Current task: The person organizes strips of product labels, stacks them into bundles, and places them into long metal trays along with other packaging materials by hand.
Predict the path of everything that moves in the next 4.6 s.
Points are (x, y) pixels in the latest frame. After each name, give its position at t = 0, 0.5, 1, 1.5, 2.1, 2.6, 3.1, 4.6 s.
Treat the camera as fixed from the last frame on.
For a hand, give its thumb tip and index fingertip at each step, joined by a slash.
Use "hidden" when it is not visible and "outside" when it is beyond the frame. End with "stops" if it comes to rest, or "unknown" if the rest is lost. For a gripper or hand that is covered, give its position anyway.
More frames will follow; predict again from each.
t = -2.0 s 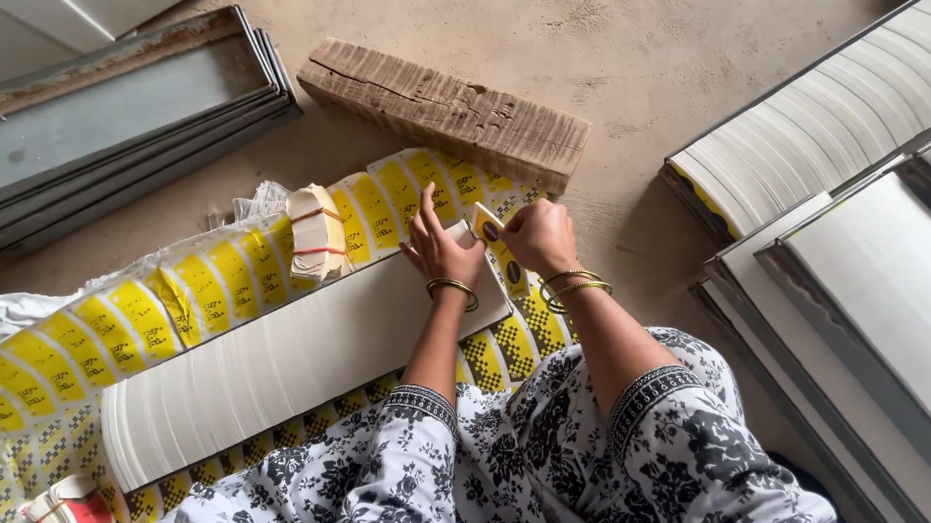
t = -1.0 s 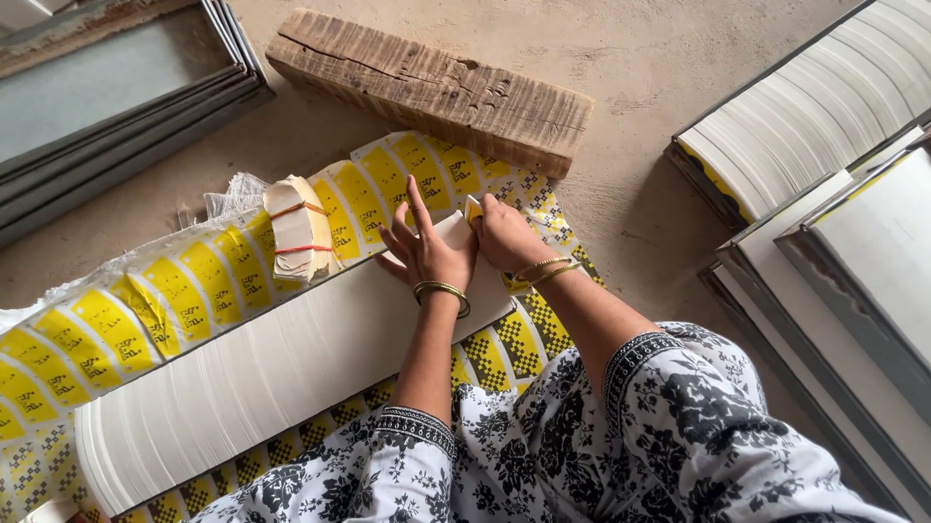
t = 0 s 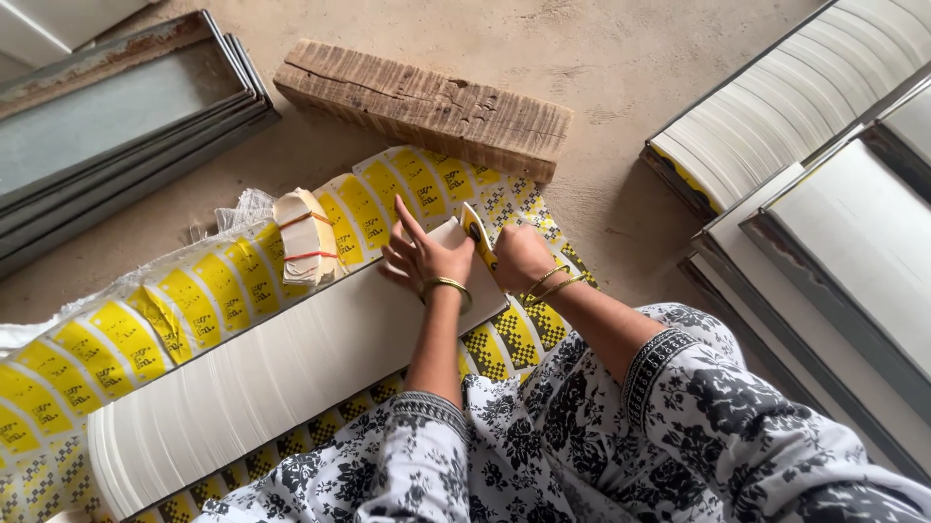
left hand: (475, 236)/(394, 198) (501, 269)/(422, 210) (506, 260)/(414, 214) (505, 271)/(422, 215) (502, 276)/(427, 212) (509, 267)/(423, 213) (515, 274)/(422, 219) (502, 274)/(426, 212)
right hand: (505, 267)/(506, 263) (506, 276)/(517, 260) (506, 274)/(511, 265) (476, 216)/(483, 212) (475, 217)/(481, 215) (486, 240)/(505, 236) (508, 271)/(513, 268) (478, 215)/(481, 211)

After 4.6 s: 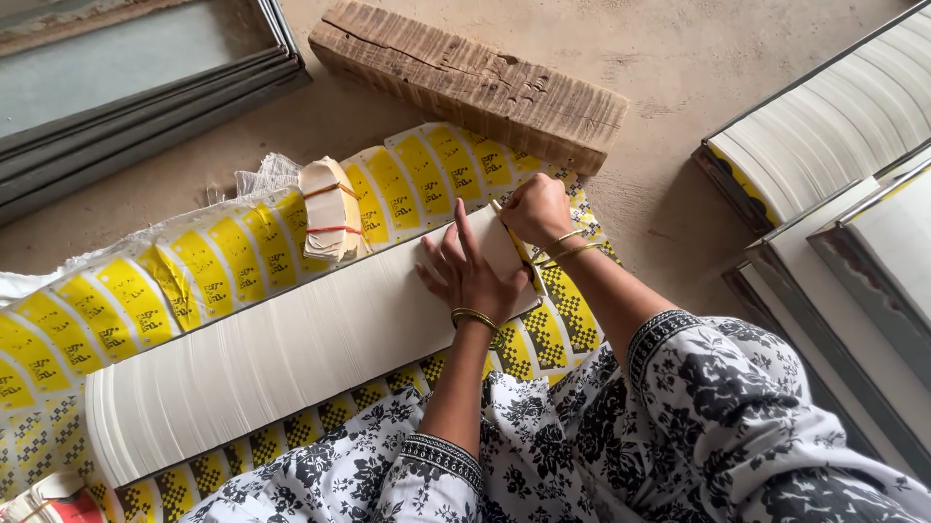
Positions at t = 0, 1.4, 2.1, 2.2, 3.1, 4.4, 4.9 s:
cream paper bundle with red rubber bands: (330, 209) (330, 209) (330, 209) (330, 209) (330, 209) (330, 209) (324, 187)
left hand: (527, 277)/(453, 203) (525, 279)/(452, 210) (530, 276)/(455, 210) (528, 276)/(457, 206) (528, 267)/(458, 197) (528, 269)/(455, 203) (356, 199)/(303, 153)
right hand: (505, 210)/(509, 206) (536, 279)/(541, 279) (525, 244)/(537, 243) (519, 233)/(529, 230) (519, 211)/(524, 208) (534, 259)/(545, 255) (535, 168)/(542, 155)

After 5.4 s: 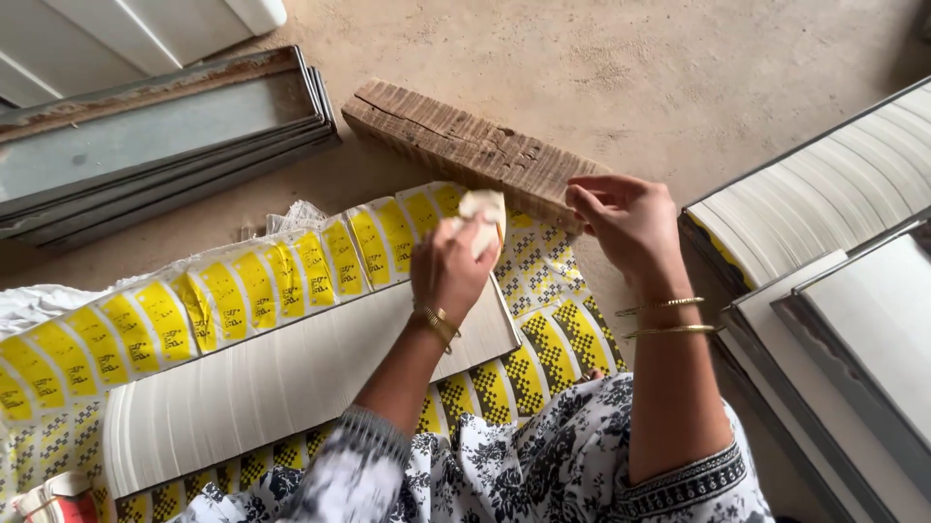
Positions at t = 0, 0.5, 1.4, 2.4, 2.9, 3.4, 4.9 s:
cream paper bundle with red rubber bands: (479, 230) (524, 276) (514, 239) (450, 228) (330, 269) (330, 269) (277, 366)
left hand: (494, 244)/(479, 214) (538, 319)/(534, 281) (527, 268)/(518, 223) (453, 266)/(443, 223) (515, 295)/(465, 233) (434, 319)/(415, 279) (266, 380)/(234, 334)
right hand: (574, 191)/(577, 183) (626, 169)/(619, 164) (644, 168)/(634, 163) (591, 192)/(585, 191) (516, 251)/(516, 251) (480, 274)/(495, 283) (511, 227)/(505, 235)

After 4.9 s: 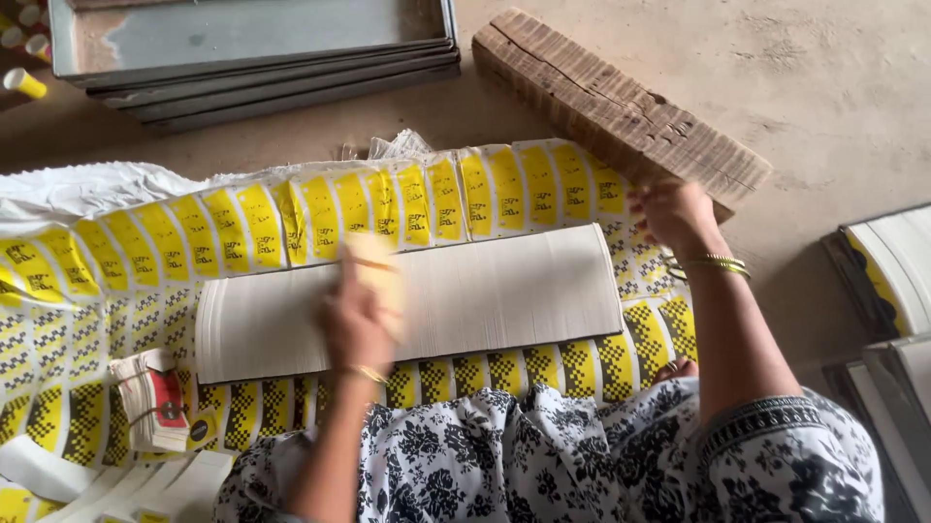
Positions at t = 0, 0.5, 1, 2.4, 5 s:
long metal tray filled with white-edged labels: (410, 307) (410, 307) (410, 307) (436, 316) (666, 376)
cream paper bundle with red rubber bands: (374, 283) (567, 241) (591, 222) (350, 215) (350, 215)
left hand: (366, 294)/(344, 242) (594, 271)/(604, 229) (631, 257)/(641, 217) (223, 326)/(219, 341) unknown
right hand: (639, 196)/(628, 203) (736, 142)/(715, 144) (726, 150)/(710, 153) (585, 273)/(611, 278) outside

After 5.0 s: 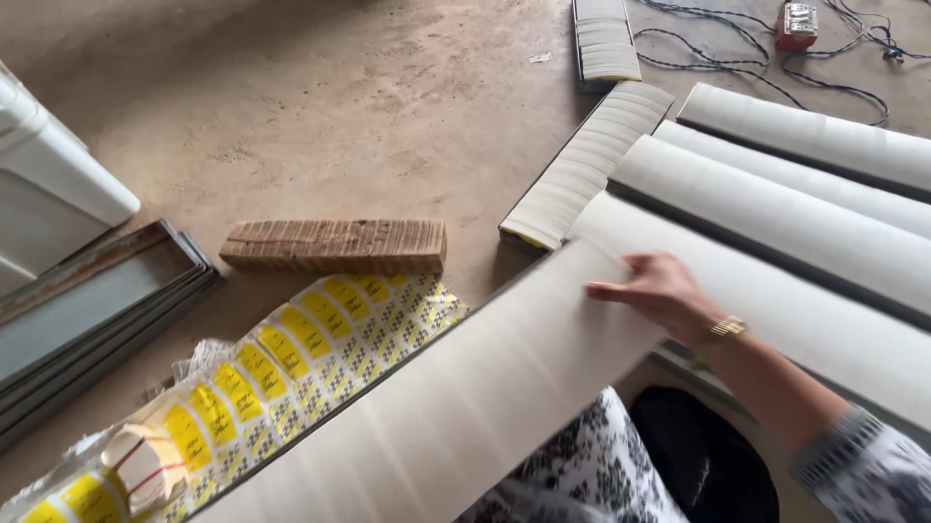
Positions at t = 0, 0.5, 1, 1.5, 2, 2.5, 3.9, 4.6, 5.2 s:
long metal tray filled with white-edged labels: (429, 414) (397, 344) (498, 310) (563, 227) (593, 187) (593, 187) hidden hidden hidden
empty rusty metal tray: (80, 308) (80, 308) (80, 308) (80, 308) (80, 308) (80, 308) (89, 220) (373, 270) (351, 279)
rough wooden block: (335, 247) (335, 247) (335, 247) (335, 247) (335, 247) (335, 247) (335, 247) (335, 247) (384, 234)
right hand: (587, 293)/(606, 291) (477, 181)/(503, 186) (569, 135)/(596, 139) (589, 128)/(605, 103) (607, 143)/(610, 136) (487, 208)/(483, 191) (71, 236)/(79, 226) (477, 252)/(479, 224) (373, 204)/(367, 175)

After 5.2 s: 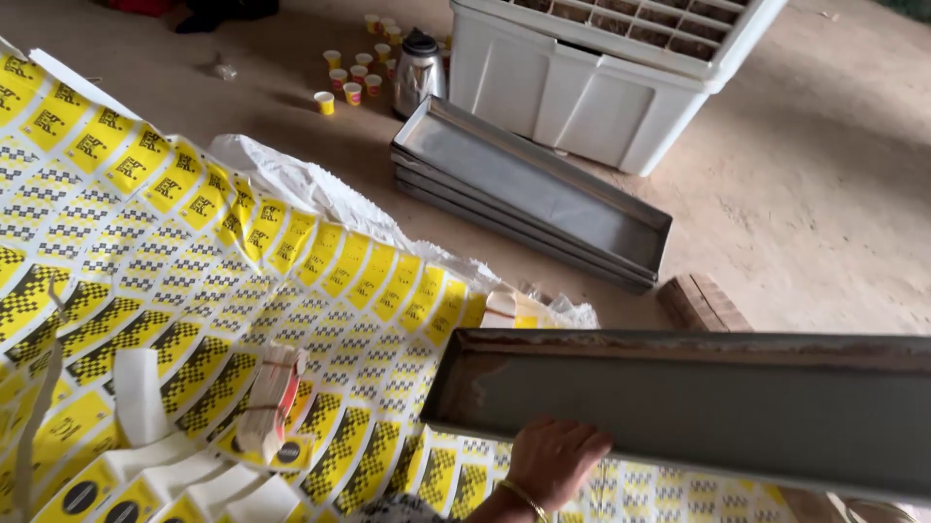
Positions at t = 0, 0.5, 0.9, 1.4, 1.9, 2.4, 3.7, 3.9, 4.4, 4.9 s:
empty rusty metal tray: (698, 407) (691, 403) (661, 410) (586, 419) (618, 448) (614, 424) stops
rough wooden block: (771, 421) (753, 455) (677, 489) (672, 442) (694, 425) stops
left hand: (598, 451)/(602, 446) (589, 437)/(596, 431) (559, 459)/(570, 455) (538, 472)/(545, 473) (462, 506)/(448, 484) outside/(407, 516) (188, 483)/(125, 462) (178, 416)/(112, 411) (99, 399)/(94, 428) (150, 422)/(137, 411)
right hand: (833, 416)/(868, 394) (782, 467)/(865, 450) (661, 517)/(729, 505) outside/(710, 514) outside outside (686, 506)/(685, 495) (668, 513)/(665, 497) outside/(689, 522) outside/(177, 483)

